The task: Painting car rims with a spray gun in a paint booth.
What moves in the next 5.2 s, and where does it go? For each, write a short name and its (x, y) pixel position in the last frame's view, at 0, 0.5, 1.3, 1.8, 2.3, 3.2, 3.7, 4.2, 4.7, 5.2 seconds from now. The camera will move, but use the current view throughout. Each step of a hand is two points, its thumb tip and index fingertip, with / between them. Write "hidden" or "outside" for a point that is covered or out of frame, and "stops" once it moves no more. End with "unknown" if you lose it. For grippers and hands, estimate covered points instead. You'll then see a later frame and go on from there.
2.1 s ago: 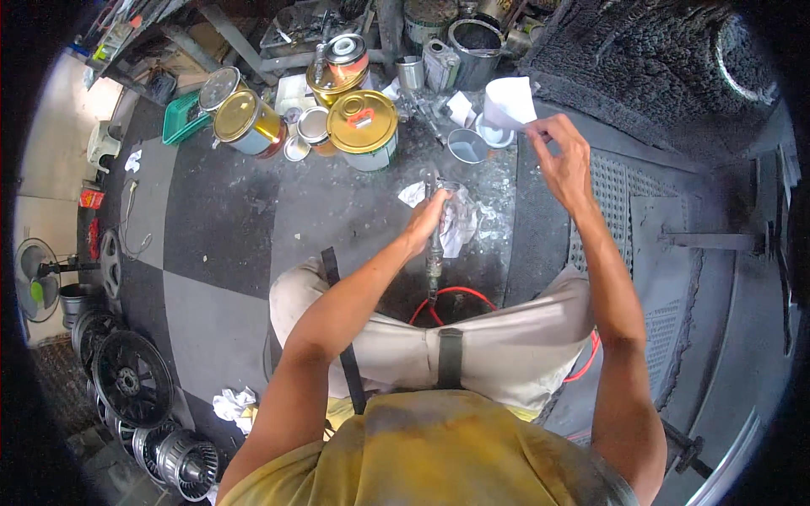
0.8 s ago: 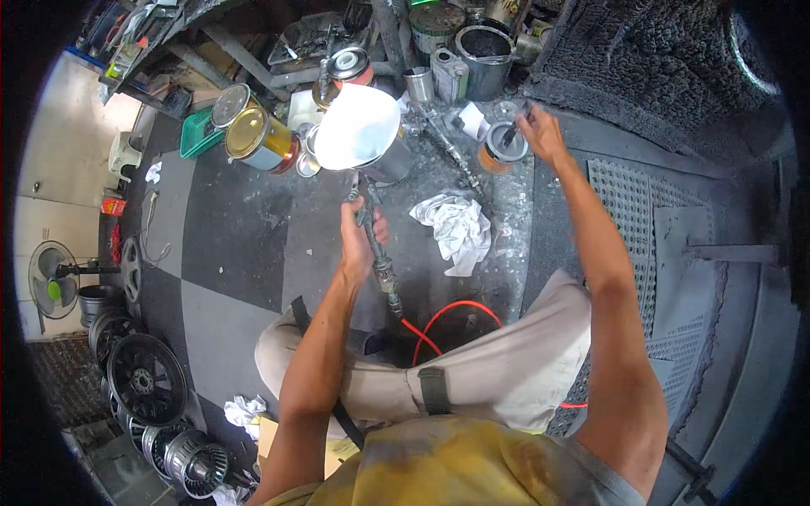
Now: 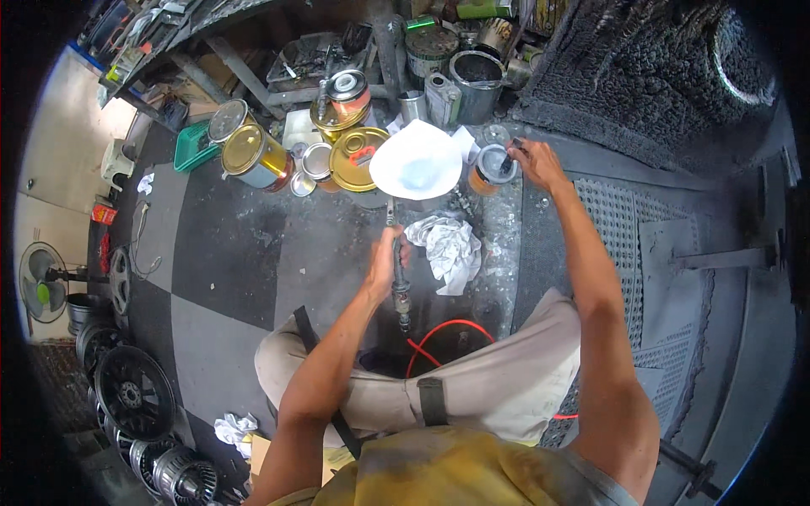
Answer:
metal spray gun with cup: (395, 220) (408, 221) (406, 219) (404, 221) (408, 222) (414, 240) (433, 234) (437, 231) stops
white paper paint strainer: (416, 162) (431, 165) (426, 163) (425, 166) (431, 167) (441, 185) (468, 182) (480, 184) stops
small open can of grey paint: (492, 168) (492, 168) (492, 168) (492, 168) (492, 168) (495, 166) (525, 164) (511, 169) (506, 173) (502, 177)
metal stirring stick: (511, 154) (503, 150) (502, 148) (508, 148) (517, 133) (517, 133) (543, 102) (509, 98) (487, 102) (481, 110)
left hand: (394, 226)/(401, 240) (409, 231)/(415, 243) (407, 231)/(411, 244) (408, 232)/(411, 245) (413, 233)/(416, 247) (418, 247)/(420, 263) (440, 243)/(436, 258) (445, 241)/(441, 255) stops
right hand: (511, 150)/(512, 147) (510, 150)/(510, 145) (505, 146)/(506, 143) (508, 145)/(508, 141) (526, 138)/(532, 140) (487, 180)/(509, 143) (524, 189)/(536, 130) (527, 199)/(519, 129) (528, 204)/(511, 133) (526, 208)/(509, 139)

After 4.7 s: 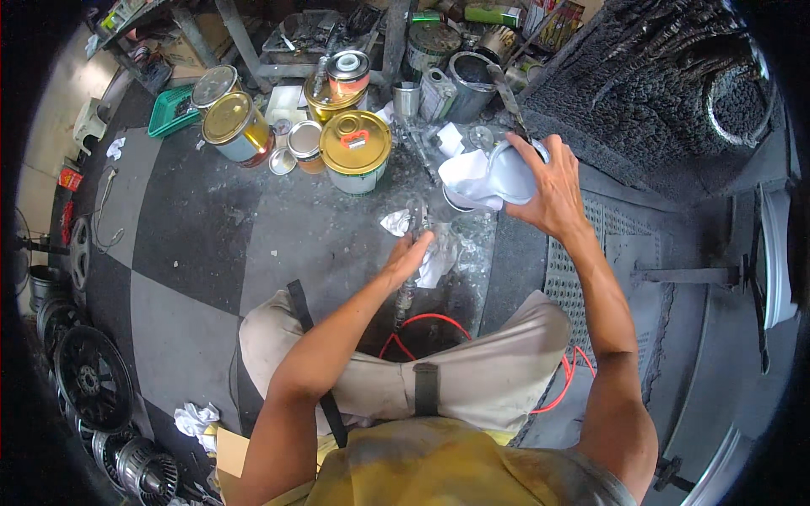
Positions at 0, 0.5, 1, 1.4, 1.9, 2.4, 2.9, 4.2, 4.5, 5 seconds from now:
metal spray gun with cup: (421, 221) (423, 222) (422, 220) (410, 210) (383, 190) (379, 173) (388, 191) (422, 214) (419, 216) (477, 181)
white paper paint strainer: (468, 178) (469, 183) (468, 182) (443, 153) (403, 126) (394, 107) (418, 137) (479, 170) (508, 150) (511, 157)
small open can of grey paint: (515, 172) (512, 176) (515, 172) (496, 166) (484, 173) stops
metal stirring stick: (510, 104) (505, 111) (516, 104) (527, 128) (522, 152) (531, 150) (531, 150) (531, 150) (531, 150) hidden
crumpled white rag: (434, 253) (434, 253) (434, 253) (434, 253) (434, 253) (415, 224) (422, 203) (457, 255) stops
left hand: (429, 234)/(423, 246) (431, 235)/(423, 248) (430, 235)/(425, 248) (416, 217)/(418, 231) (385, 199)/(388, 213) (372, 183)/(379, 201) (384, 199)/(388, 218) (425, 219)/(425, 232) (424, 220)/(427, 232) (485, 184)/(482, 207)
right hand: (520, 204)/(516, 136) (518, 208)/(514, 141) (516, 204)/(520, 136) (489, 179)/(511, 139) (473, 185)/(501, 160) (415, 224)/(428, 204) (425, 167)/(402, 178) (501, 206)/(502, 199) (517, 181)/(519, 176) (511, 214)/(516, 188)

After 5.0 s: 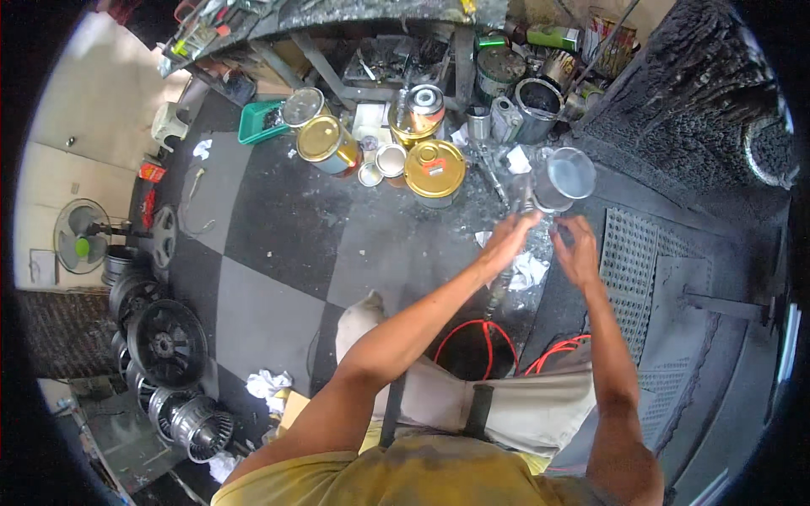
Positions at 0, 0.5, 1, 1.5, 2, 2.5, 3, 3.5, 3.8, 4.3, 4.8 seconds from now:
metal spray gun with cup: (528, 211) (764, 313) hidden hidden hidden hidden hidden hidden hidden hidden hidden
white five-spoke car rim: hidden hidden hidden hidden hidden hidden outside hidden (679, 496) (672, 489) hidden
left hand: (533, 215)/(532, 232) (766, 305)/(754, 335) unknown
right hand: (558, 237)/(564, 215) (751, 343)/(770, 312) unknown

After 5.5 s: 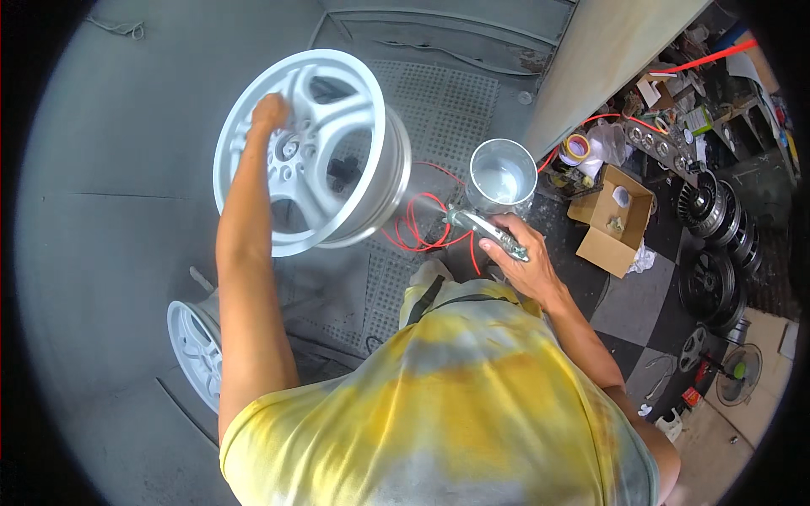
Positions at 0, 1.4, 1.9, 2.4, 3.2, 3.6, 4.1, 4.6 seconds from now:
metal spray gun with cup: (489, 224) (486, 233) (492, 217) (474, 234) (490, 209) (515, 191) (482, 232) (491, 217)
left hand: (283, 103)/(280, 108) (332, 101)/(333, 104) (257, 209)/(260, 212) (316, 262)/(294, 240) (326, 266)/(295, 247) unknown
right hand: (484, 244)/(492, 222) (482, 252)/(491, 232) (486, 238)/(494, 219) (475, 250)/(478, 231) (485, 227)/(490, 209) (508, 209)/(515, 190) (483, 247)/(485, 228) (488, 233)/(491, 216)

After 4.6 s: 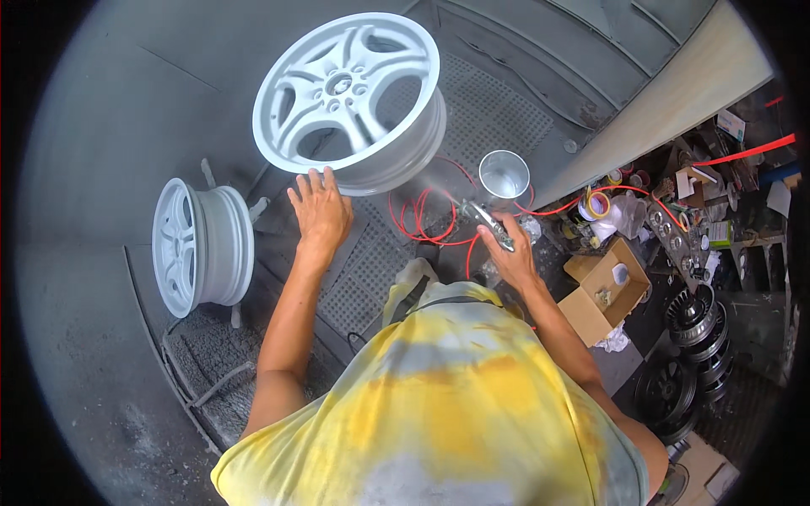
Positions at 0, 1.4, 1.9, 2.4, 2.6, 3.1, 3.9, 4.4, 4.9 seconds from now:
metal spray gun with cup: (491, 219) (570, 134) (391, 56) (366, 41) (315, 61) (251, 52) outside (460, 59) (350, 93)
white five-spoke car rim: (348, 101) (360, 104) (342, 99) (381, 100) (385, 104) (392, 106) (388, 104) (385, 103) (379, 102)
left hand: (338, 199)/(322, 169) (283, 118)/(284, 118) (336, 160)/(337, 164) (335, 206)/(342, 207) (340, 197)/(344, 195) (342, 196)/(350, 196) (340, 197)/(348, 194) (338, 200)/(346, 197) (374, 208)/(381, 202)
right hand: (483, 231)/(491, 218) (561, 150)/(565, 146) (383, 61)/(400, 71) (355, 48)/(379, 59) (303, 67)/(329, 75) (244, 59)/(265, 61) outside (453, 65)/(473, 82) (339, 111)/(363, 120)

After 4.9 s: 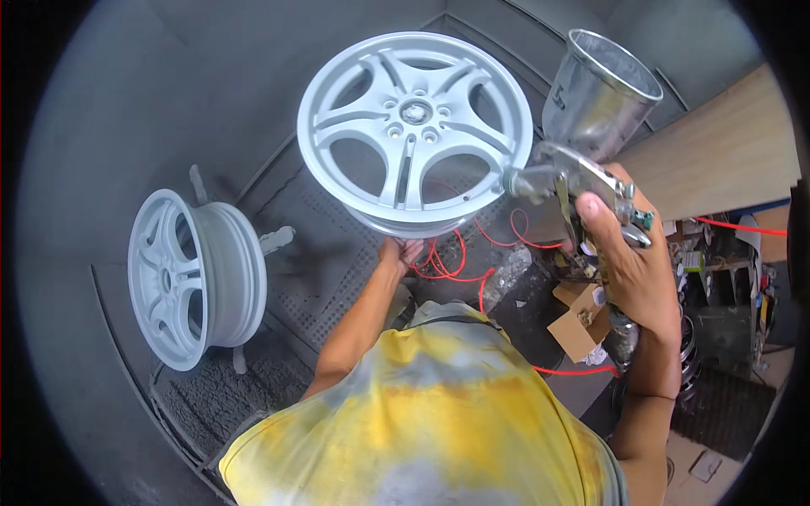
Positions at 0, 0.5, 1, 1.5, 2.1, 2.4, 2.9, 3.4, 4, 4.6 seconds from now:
metal spray gun with cup: (580, 175) (617, 166) (555, 110) (583, 66) (524, 50) (552, 46) (524, 48) (560, 43) (543, 42) (531, 54)
left hand: (401, 241)/(408, 235) (426, 244)/(434, 234) (422, 245)/(429, 238) (398, 246)/(403, 242) (339, 216)/(344, 216) (339, 216)/(343, 214) (395, 240)/(402, 235) (348, 216)/(355, 218) (377, 232)/(384, 231) (340, 196)/(350, 200)
right hand: (585, 197)/(573, 200) (614, 177)/(606, 184) (552, 112)/(551, 124) (570, 66)/(575, 84) (520, 50)/(523, 67) (542, 46)/(551, 63) (520, 45)/(521, 62) (549, 42)/(556, 59) (539, 42)/(544, 61) (527, 53)/(526, 67)

